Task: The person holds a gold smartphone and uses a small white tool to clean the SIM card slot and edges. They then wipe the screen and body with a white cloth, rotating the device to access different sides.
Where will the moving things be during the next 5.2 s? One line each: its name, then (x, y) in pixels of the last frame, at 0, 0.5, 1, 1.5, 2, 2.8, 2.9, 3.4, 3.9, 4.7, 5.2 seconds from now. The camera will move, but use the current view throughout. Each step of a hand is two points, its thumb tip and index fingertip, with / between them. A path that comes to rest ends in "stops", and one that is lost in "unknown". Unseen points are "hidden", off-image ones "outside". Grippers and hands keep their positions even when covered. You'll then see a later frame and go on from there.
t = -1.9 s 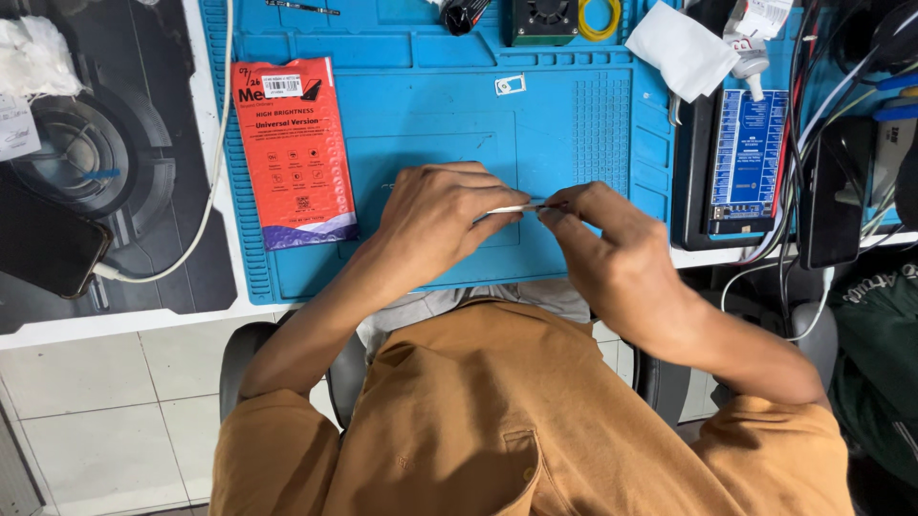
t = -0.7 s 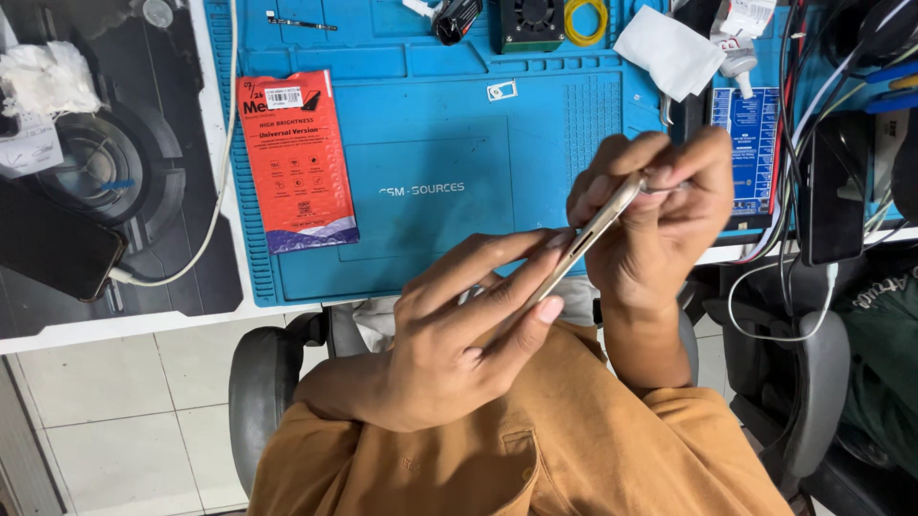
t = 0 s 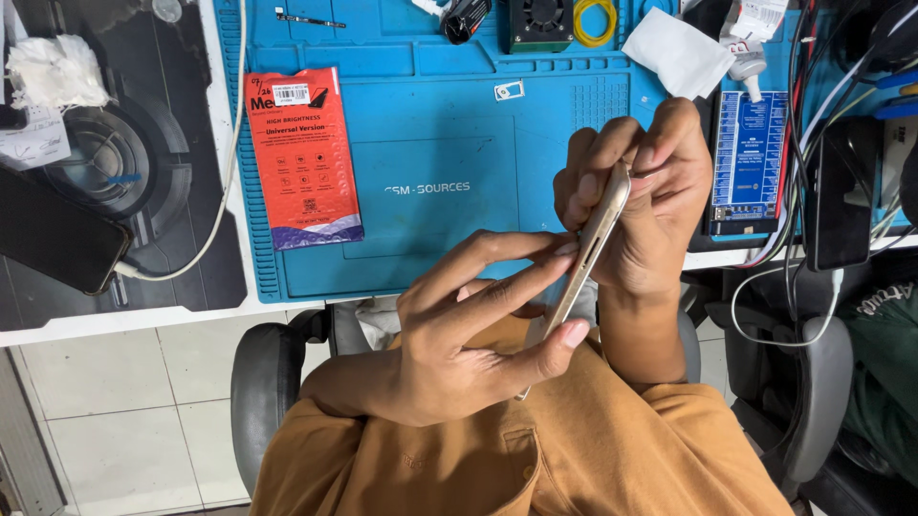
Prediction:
gold smartphone: (577, 280) (580, 278) (590, 277) (594, 273) (597, 275) (602, 247) (603, 244) (607, 229) (613, 231) (599, 224) (584, 227)
thin metal pry pick: (645, 172) (651, 173) (683, 194) (672, 184) (661, 157) (646, 118) (646, 115) hidden hidden (694, 131) (702, 139)
left hand: (584, 318)/(570, 250) (584, 316)/(573, 248) (572, 315)/(573, 262) (583, 318)/(580, 256) (605, 330)/(588, 246) (624, 355)/(588, 226) (628, 359)/(587, 220) (634, 341)/(498, 187) (629, 336)/(493, 189) (567, 307)/(529, 166) (539, 289)/(541, 156)
right hand: (637, 177)/(644, 174) (639, 178)/(650, 173) (672, 200)/(679, 189) (662, 193)/(672, 183) (639, 181)/(652, 169) (645, 115)/(636, 135) (653, 112)/(638, 133) (666, 111)/(644, 125) (676, 111)/(655, 124) (686, 121)/(674, 126) (683, 135)/(685, 139)

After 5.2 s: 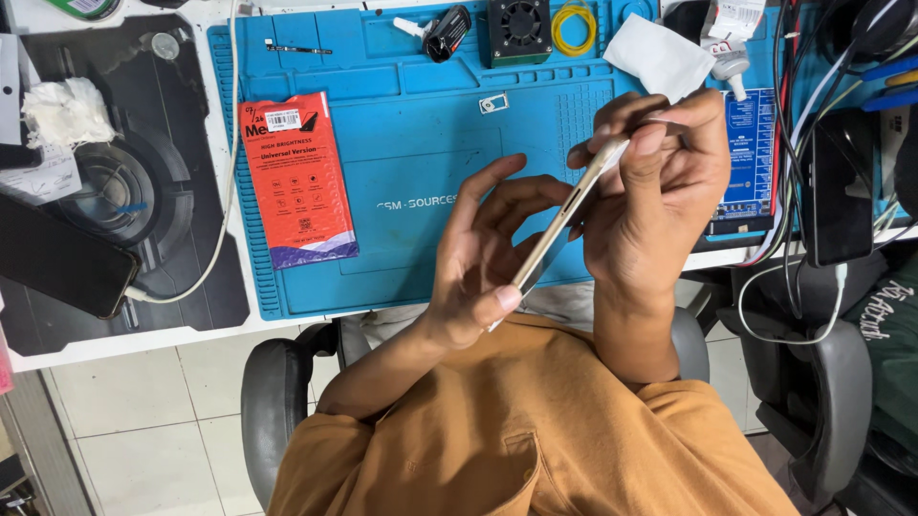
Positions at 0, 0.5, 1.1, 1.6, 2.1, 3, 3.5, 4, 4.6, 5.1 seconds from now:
gold smartphone: (558, 229) (557, 232) (563, 241) (559, 237) (487, 219) (481, 265) (487, 243) (502, 231) stops
thin metal pry pick: (666, 137) (673, 145) hidden hidden hidden (585, 249) (572, 215) (579, 185) (587, 182) (599, 195)
left hand: (515, 291)/(516, 163) (493, 274)/(533, 160) (479, 263)/(559, 177) (475, 264)/(557, 182) (480, 235)/(475, 203) (480, 270)/(481, 241) (488, 248)/(491, 221) (486, 220)/(494, 203) (483, 224)/(497, 200) (493, 235)/(500, 209)
right hand: (646, 134)/(652, 137) (650, 147)/(654, 157) (672, 184)/(663, 189) (677, 180)/(665, 187) (639, 180)/(651, 171) (576, 260)/(577, 261) (564, 224)/(568, 220) (588, 175)/(583, 174) (588, 175)/(598, 162) (600, 191)/(611, 188)

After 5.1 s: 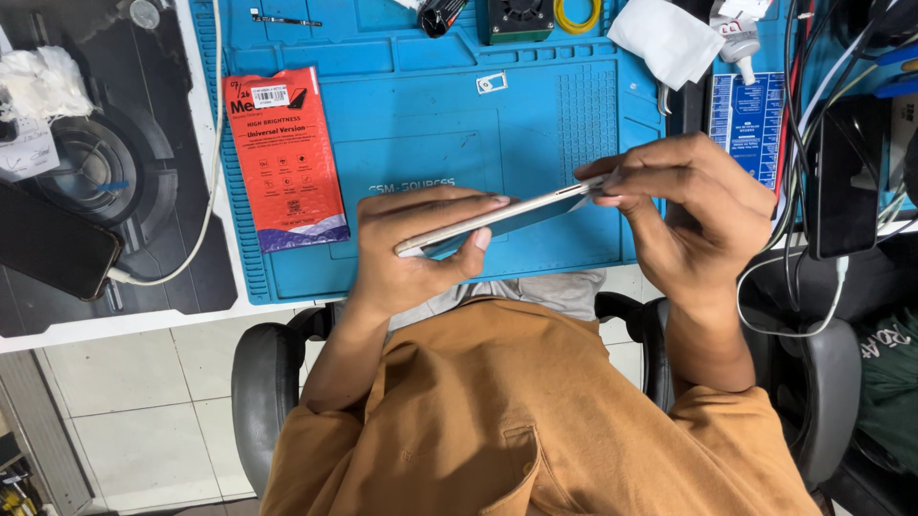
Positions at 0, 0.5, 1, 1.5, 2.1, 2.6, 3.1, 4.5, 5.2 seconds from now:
gold smartphone: (499, 219) (501, 227) (492, 218) (513, 208) stops
thin metal pry pick: (602, 183) (601, 198) (559, 207) (546, 213) (539, 211) (538, 210) (532, 206) (536, 208) (528, 202)
left hand: (489, 223)/(497, 196) (486, 226)/(502, 209) (480, 231)/(494, 203) (509, 225)/(506, 203) (513, 220)/(506, 205) (515, 215)/(512, 202) (515, 211)/(509, 199) (512, 218)/(509, 207) (513, 208)/(508, 196)
right hand: (603, 179)/(615, 176) (597, 185)/(609, 184) (569, 206)/(562, 201) (548, 219)/(543, 212) (570, 225)/(539, 201) (553, 229)/(540, 205) (550, 214)/(533, 198) (562, 234)/(536, 214) (537, 211)/(528, 198)

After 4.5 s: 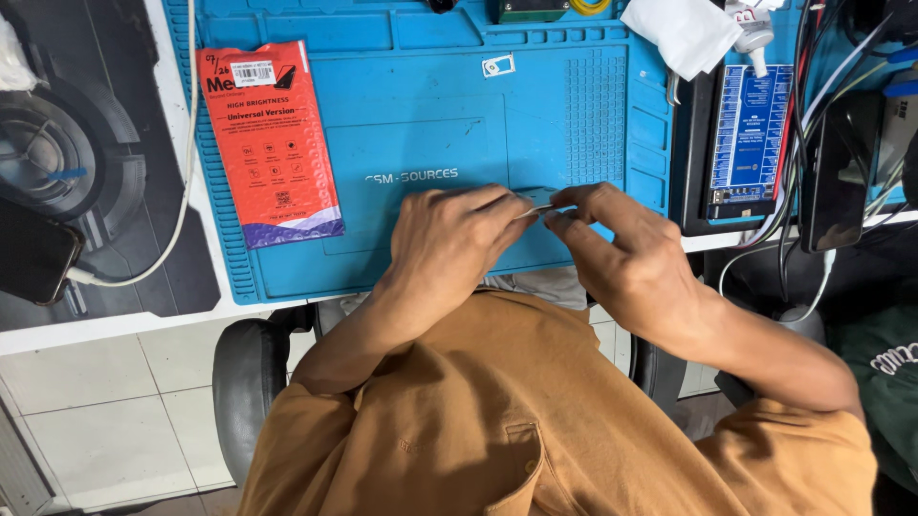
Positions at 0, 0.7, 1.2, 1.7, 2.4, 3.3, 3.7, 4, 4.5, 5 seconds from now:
thin metal pry pick: (554, 211) (545, 205) (556, 200) (567, 195) (554, 207) (551, 202) (547, 203) (544, 203) (547, 200) (541, 211)
left hand: (528, 221)/(525, 209) (529, 211)/(524, 197) (524, 210)/(525, 192) (532, 210)/(526, 194) stops
right hand: (580, 239)/(555, 219) (554, 213)/(547, 201) (550, 220)/(541, 200) (565, 204)/(570, 193) (555, 206)/(567, 214) (573, 213)/(551, 205) (546, 205)/(552, 205) (545, 204)/(549, 205) (556, 213)/(552, 207) (538, 213)/(545, 213)

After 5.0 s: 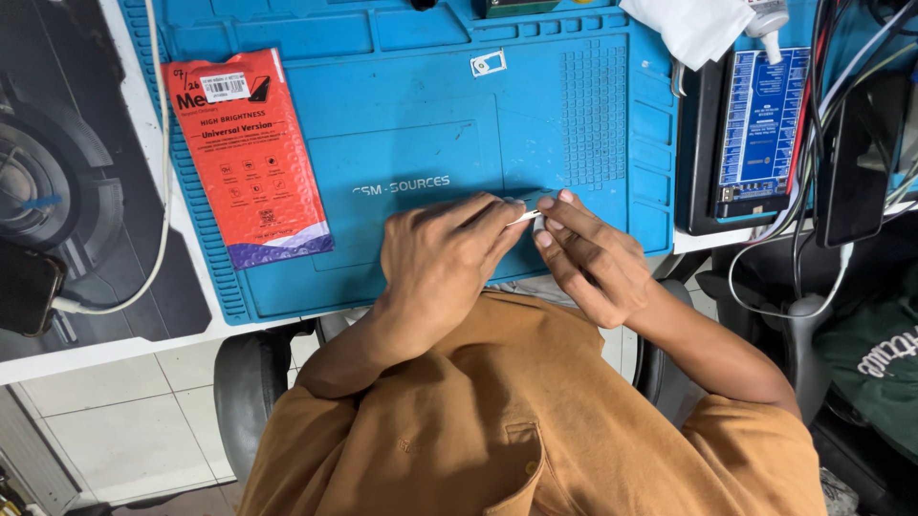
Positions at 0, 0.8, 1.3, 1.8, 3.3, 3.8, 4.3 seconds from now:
gold smartphone: (519, 218) (517, 218) (514, 219) (513, 217) (510, 214) (511, 207) (514, 200)
thin metal pry pick: (539, 224) (539, 222) (535, 225) (524, 224) (541, 219) (539, 200) hidden
right hand: (537, 225)/(544, 227) (538, 227)/(548, 230) (529, 234)/(544, 231) (522, 229)/(527, 223) (543, 212)/(549, 216) (543, 202)/(541, 204) (532, 195)/(537, 197)

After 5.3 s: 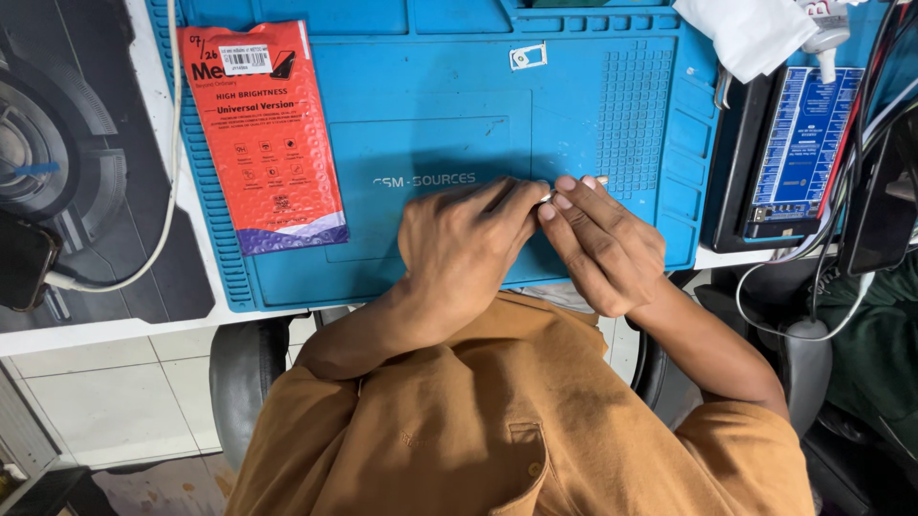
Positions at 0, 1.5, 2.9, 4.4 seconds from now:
gold smartphone: (545, 196) (554, 217) (541, 221) (643, 297)
thin metal pry pick: hidden (580, 233) (640, 217) (777, 171)
left hand: (541, 217)/(540, 193) (557, 226)/(544, 215) (561, 230)/(544, 219) (624, 350)/(634, 232)
right hand: (549, 204)/(546, 198) (578, 227)/(591, 230) (622, 205)/(639, 208) (742, 187)/(750, 177)

